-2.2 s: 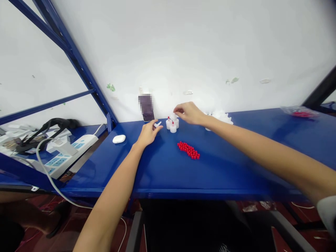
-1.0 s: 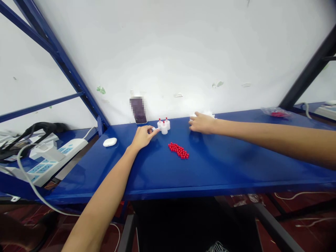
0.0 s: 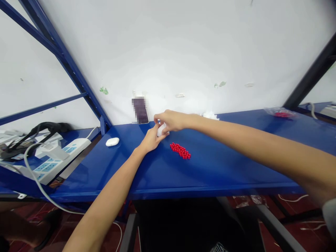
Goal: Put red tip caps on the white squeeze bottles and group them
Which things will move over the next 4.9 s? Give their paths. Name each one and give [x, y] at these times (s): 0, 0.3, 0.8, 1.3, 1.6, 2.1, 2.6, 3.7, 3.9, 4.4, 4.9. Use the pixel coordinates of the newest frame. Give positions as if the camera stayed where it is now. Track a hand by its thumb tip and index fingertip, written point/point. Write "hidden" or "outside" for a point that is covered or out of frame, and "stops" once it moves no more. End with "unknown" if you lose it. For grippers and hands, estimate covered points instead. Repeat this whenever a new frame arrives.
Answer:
small white squeeze bottle: hidden hidden [186, 137] [171, 131] [164, 130] [163, 128] hidden hidden hidden hidden [173, 131]
left hand: [169, 134]/[165, 127] [168, 133]/[165, 127] [167, 136]/[165, 133] [168, 138]/[168, 131] [168, 136]/[166, 131] [168, 134]/[167, 128] [164, 133]/[162, 131] [170, 136]/[169, 132] [170, 136]/[169, 132] [172, 137]/[168, 135] [167, 132]/[165, 132]
right hand: [165, 133]/[158, 126] [159, 135]/[155, 123] [176, 129]/[175, 127] [174, 131]/[175, 133] [167, 130]/[166, 132] [166, 130]/[166, 131] [178, 142]/[173, 142] [171, 129]/[172, 130] [171, 130]/[172, 132] [172, 129]/[177, 136] [173, 127]/[176, 132]

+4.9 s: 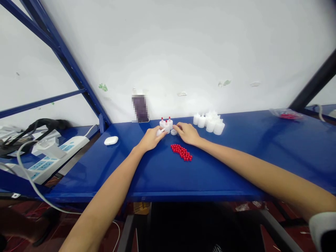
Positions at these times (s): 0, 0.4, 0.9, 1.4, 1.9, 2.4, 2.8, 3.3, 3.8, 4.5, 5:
white squeeze bottle: [160, 132] [160, 133] [161, 133] [161, 133] [161, 133] [163, 135] [166, 136] [166, 136] [161, 132] [152, 127] [158, 131]
red tip cap: hidden hidden hidden hidden hidden [176, 132] [174, 131] [173, 132] hidden hidden [173, 126]
left hand: [167, 133]/[165, 132] [168, 133]/[166, 133] [168, 134]/[166, 133] [168, 134]/[165, 133] [168, 134]/[166, 133] [170, 136]/[167, 134] [173, 140]/[171, 136] [173, 139]/[170, 135] [173, 138]/[169, 135] [159, 126]/[158, 123] [163, 132]/[162, 128]
right hand: [174, 127]/[177, 132] [178, 131]/[182, 133] [169, 144]/[170, 145] [171, 139]/[171, 142] [176, 144]/[172, 145] [176, 137]/[175, 138] [176, 132]/[175, 133] [173, 132]/[176, 138] [172, 131]/[174, 137] [174, 121]/[178, 125] [176, 128]/[178, 131]

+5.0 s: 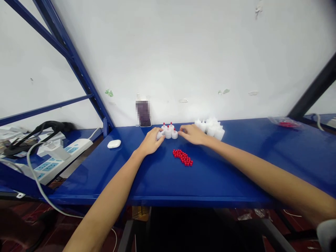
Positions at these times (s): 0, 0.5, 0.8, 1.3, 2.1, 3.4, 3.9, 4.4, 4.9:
white squeeze bottle: [160, 135] [161, 136] [162, 138] [165, 138] [172, 142] [166, 137] [169, 136] [174, 122] [174, 133]
left hand: [164, 136]/[164, 132] [166, 137]/[164, 138] [168, 139]/[164, 141] [170, 141]/[170, 138] [177, 145]/[175, 144] [171, 139]/[171, 135] [173, 138]/[172, 136] [167, 136]/[167, 129] [166, 136]/[165, 133]
right hand: [178, 133]/[180, 136] [185, 147]/[182, 146] [183, 151]/[179, 150] [180, 139]/[180, 139] [177, 140]/[175, 142] [175, 128]/[177, 136] [173, 130]/[174, 137] [176, 119]/[177, 126] [170, 125]/[176, 127]

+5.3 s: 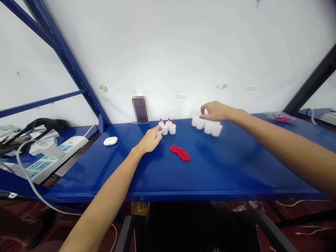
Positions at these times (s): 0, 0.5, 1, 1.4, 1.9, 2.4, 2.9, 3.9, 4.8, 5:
white squeeze bottle: [208, 128] [207, 128] [195, 130] [195, 130] [195, 130] [195, 130] [195, 130] [183, 127] [163, 126] [162, 128]
left hand: [160, 135]/[164, 133] [165, 135]/[165, 132] [166, 135]/[162, 139] [167, 137]/[163, 140] [170, 138]/[167, 141] [169, 140]/[169, 139] [167, 139]/[166, 136] [170, 137]/[169, 129] [168, 127]/[163, 113] [167, 127]/[163, 114]
right hand: [201, 117]/[202, 115] [208, 122]/[208, 123] [191, 136]/[189, 134] [189, 152]/[187, 154] [175, 130]/[176, 131] [171, 135]/[173, 141] [169, 132]/[175, 139] [181, 133]/[179, 127] [162, 137]/[161, 115] [167, 129]/[169, 109]

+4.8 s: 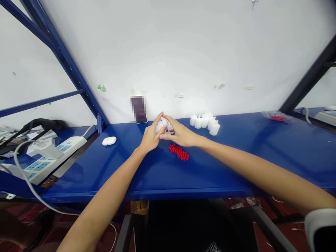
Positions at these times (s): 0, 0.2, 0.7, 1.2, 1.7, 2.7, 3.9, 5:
white squeeze bottle: [162, 126] [160, 127] [156, 129] [162, 131] [163, 132] [168, 132] [172, 128] [172, 128]
white squeeze bottle: hidden hidden hidden hidden hidden [149, 127] [163, 135] [164, 133]
red tip cap: hidden hidden [174, 145] [171, 122] [170, 123] hidden hidden hidden
left hand: [167, 127]/[162, 113] [166, 127]/[162, 114] [156, 121]/[158, 124] [169, 131]/[167, 128] [170, 133]/[168, 130] [156, 125]/[152, 129] [170, 136]/[164, 141] [167, 135]/[167, 132]
right hand: [160, 136]/[160, 115] [165, 129]/[167, 109] [176, 147]/[174, 147] [171, 124]/[172, 125] [170, 125]/[171, 127] [166, 126]/[172, 129] [175, 134]/[174, 135] [168, 131]/[172, 138]

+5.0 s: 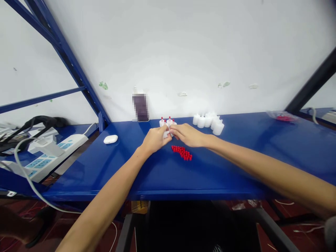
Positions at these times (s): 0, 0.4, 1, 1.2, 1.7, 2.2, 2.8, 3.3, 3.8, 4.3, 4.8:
white squeeze bottle: [166, 132] [170, 124] [171, 131] stops
white squeeze bottle: hidden [150, 127] [154, 125] [155, 125] [164, 130] [165, 133] [168, 131] [168, 131] [165, 134] [164, 133] [162, 134]
red tip cap: [186, 142] [186, 142] [186, 142] [186, 142] hidden hidden [173, 126] [173, 126] [171, 131] hidden hidden
left hand: [170, 134]/[170, 132] [155, 126]/[156, 128] [161, 126]/[160, 121] [164, 126]/[162, 123] [170, 132]/[167, 130] [171, 135]/[167, 135] [174, 135]/[170, 132] [174, 133]/[170, 130] [170, 136]/[169, 135] [170, 136]/[167, 134] [166, 137]/[165, 134]
right hand: [171, 130]/[175, 138] [173, 120]/[180, 126] [183, 137]/[184, 137] [191, 144]/[186, 142] [185, 141]/[188, 138] [183, 139]/[187, 141] [171, 124]/[171, 131] [171, 124]/[174, 127] [172, 131]/[173, 138] [180, 126]/[184, 134] [181, 127]/[183, 134]

